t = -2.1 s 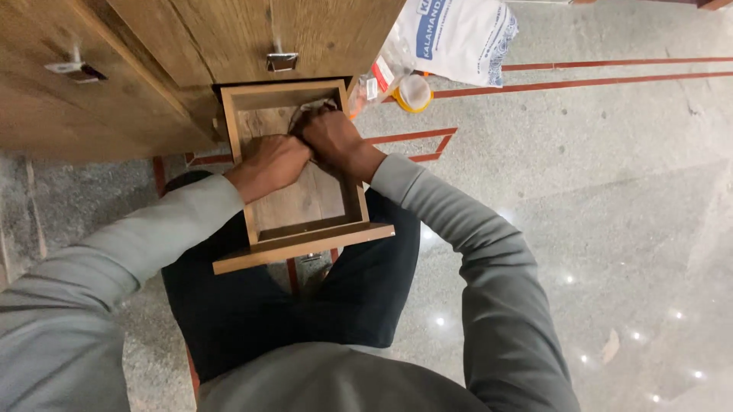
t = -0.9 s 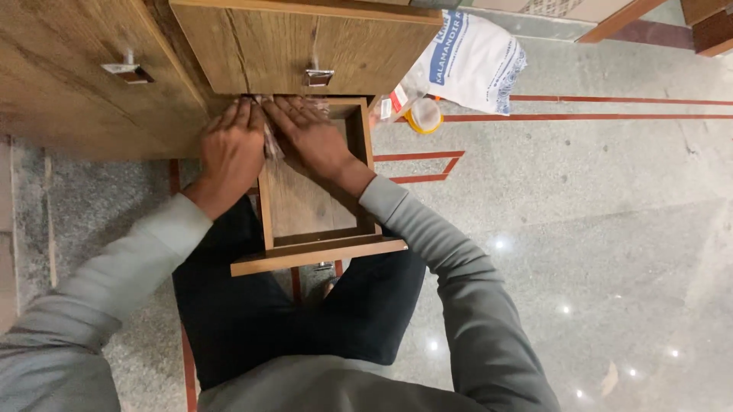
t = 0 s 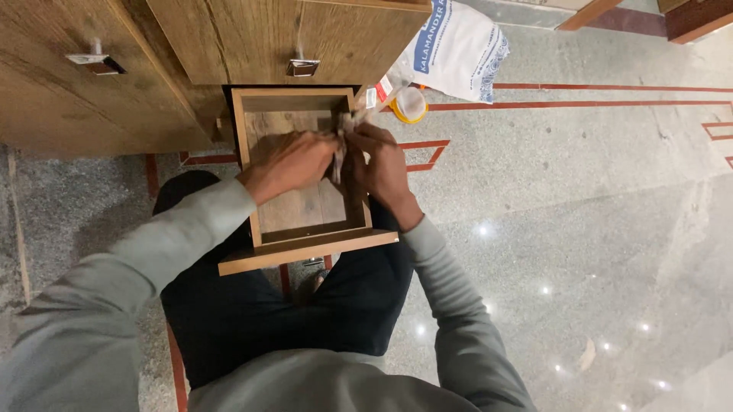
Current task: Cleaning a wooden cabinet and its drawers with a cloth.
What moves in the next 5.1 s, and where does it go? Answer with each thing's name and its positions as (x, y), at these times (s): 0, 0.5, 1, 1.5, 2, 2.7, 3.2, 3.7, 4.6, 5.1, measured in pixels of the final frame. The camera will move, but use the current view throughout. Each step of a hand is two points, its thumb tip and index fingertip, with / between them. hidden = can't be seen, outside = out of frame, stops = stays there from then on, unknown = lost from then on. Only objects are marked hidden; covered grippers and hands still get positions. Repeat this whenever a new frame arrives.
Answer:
checked cloth: (341, 151) (355, 203) (354, 182) (348, 144) (356, 201) (340, 195) (235, 120) (227, 112) (258, 236) (260, 267)
left hand: (327, 152)/(329, 157) (324, 202)/(334, 207) (341, 207)/(347, 164) (352, 167)/(348, 142) (358, 233)/(333, 230) (323, 228)/(319, 184) (236, 161)/(228, 118) (238, 134)/(238, 114) (241, 245)/(209, 248) (247, 274)/(248, 251)
right hand: (358, 148)/(350, 131) (378, 208)/(377, 202) (358, 174)/(363, 148) (354, 140)/(358, 122) (370, 213)/(362, 199) (346, 190)/(340, 180) (249, 157)/(233, 113) (253, 155)/(225, 108) (276, 236)/(253, 241) (278, 266)/(261, 236)

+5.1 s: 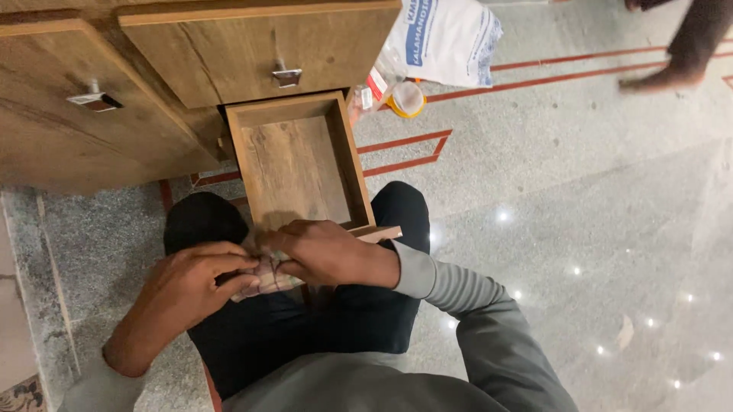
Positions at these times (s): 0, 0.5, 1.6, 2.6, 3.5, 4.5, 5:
checked cloth: (266, 275) (365, 229) (366, 224) (352, 227) (299, 159) (321, 216) (310, 192)
wooden drawer with metal handle: (300, 183) (300, 183) (300, 183) (300, 183) (291, 144) (295, 153) (293, 146)
left hand: (254, 283)/(253, 261) (359, 256)/(360, 241) (368, 247)/(366, 243) (341, 251)/(349, 249) (279, 188)/(285, 179) (311, 233)/(309, 220) (293, 210)/(290, 197)
right hand: (282, 273)/(263, 245) (384, 243)/(374, 230) (391, 243)/(383, 226) (376, 250)/(368, 239) (318, 195)/(308, 183) (326, 225)/(330, 213) (315, 202)/(316, 192)

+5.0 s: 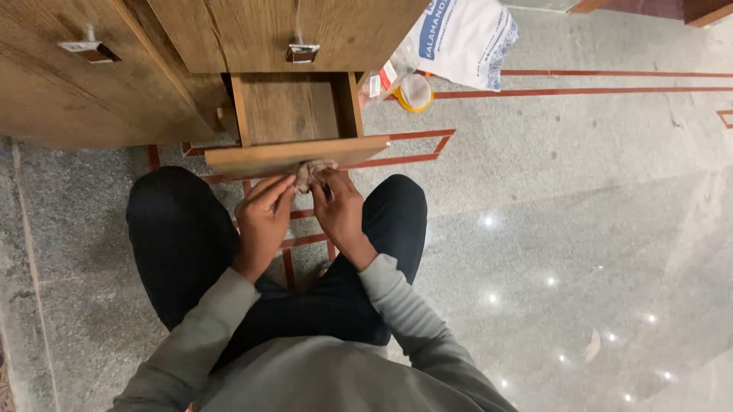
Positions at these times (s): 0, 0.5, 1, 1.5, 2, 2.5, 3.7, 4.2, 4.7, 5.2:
checked cloth: (312, 174) (299, 109) (303, 158) (282, 136) (289, 186) (299, 222) (313, 211) (292, 139) (297, 171) (288, 174)
wooden drawer with metal handle: (298, 124) (285, 102) (282, 94) stops
wooden drawer with metal handle: hidden hidden (278, 130) (284, 122) (290, 142) (292, 156) (297, 178) stops
left hand: (292, 191)/(290, 177) (279, 116)/(280, 105) (290, 158)/(290, 148) (274, 136)/(277, 125) (278, 183)/(278, 187) (286, 237)/(281, 242) (302, 214)/(288, 214) (282, 165)/(286, 139) (279, 180)/(280, 181) (285, 195)/(285, 201)
right hand: (315, 185)/(318, 175) (306, 115)/(308, 106) (312, 148)/(320, 152) (289, 134)/(290, 126) (298, 185)/(296, 180) (304, 226)/(298, 213) (313, 205)/(305, 199) (298, 172)/(289, 143) (298, 179)/(300, 170) (297, 184)/(292, 174)

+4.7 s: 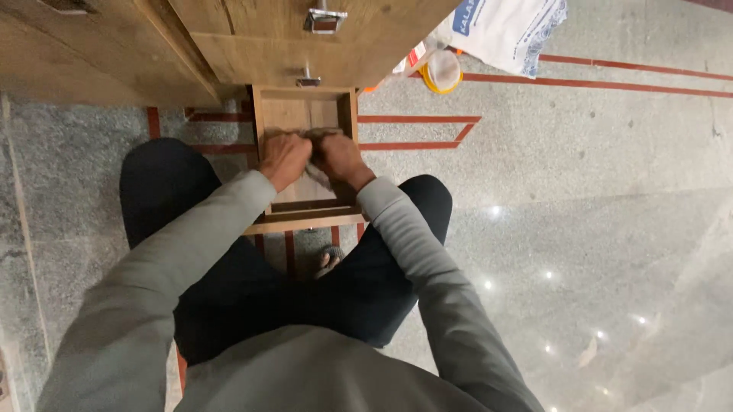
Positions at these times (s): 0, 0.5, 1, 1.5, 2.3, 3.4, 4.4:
checked cloth: (314, 147) (303, 149) (316, 147) (356, 108) (364, 136) (365, 181) (292, 90)
left hand: (293, 155)/(294, 156) (298, 171)/(297, 178) (300, 155)/(308, 152) (349, 111)/(354, 97) (357, 138)/(368, 132) (349, 188)/(349, 175) (277, 106)/(269, 82)
right hand: (314, 156)/(317, 146) (312, 161)/(308, 149) (317, 163)/(318, 154) (358, 113)/(359, 103) (371, 146)/(373, 141) (365, 177)/(372, 161) (289, 105)/(283, 81)

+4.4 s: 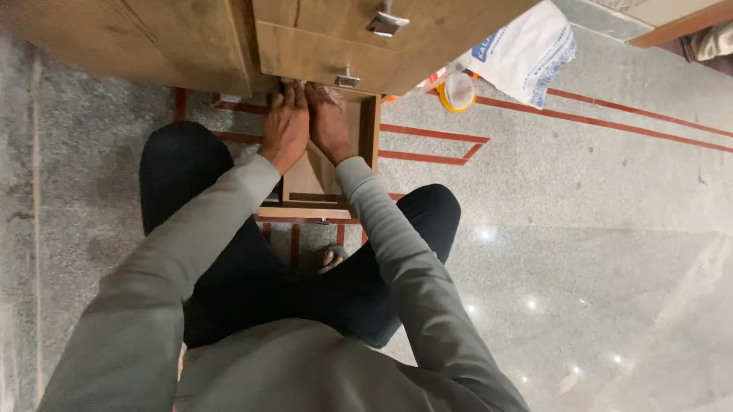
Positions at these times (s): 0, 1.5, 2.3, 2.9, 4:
checked cloth: (315, 92) (287, 183) (304, 164) (284, 174) (345, 205)
left hand: (300, 104)/(295, 81) (271, 188)/(271, 187) (297, 161)/(291, 163) (255, 167)/(258, 159) (333, 208)/(337, 204)
right hand: (311, 105)/(307, 82) (302, 195)/(295, 192) (300, 179)/(296, 163) (300, 173)/(290, 167) (357, 215)/(356, 201)

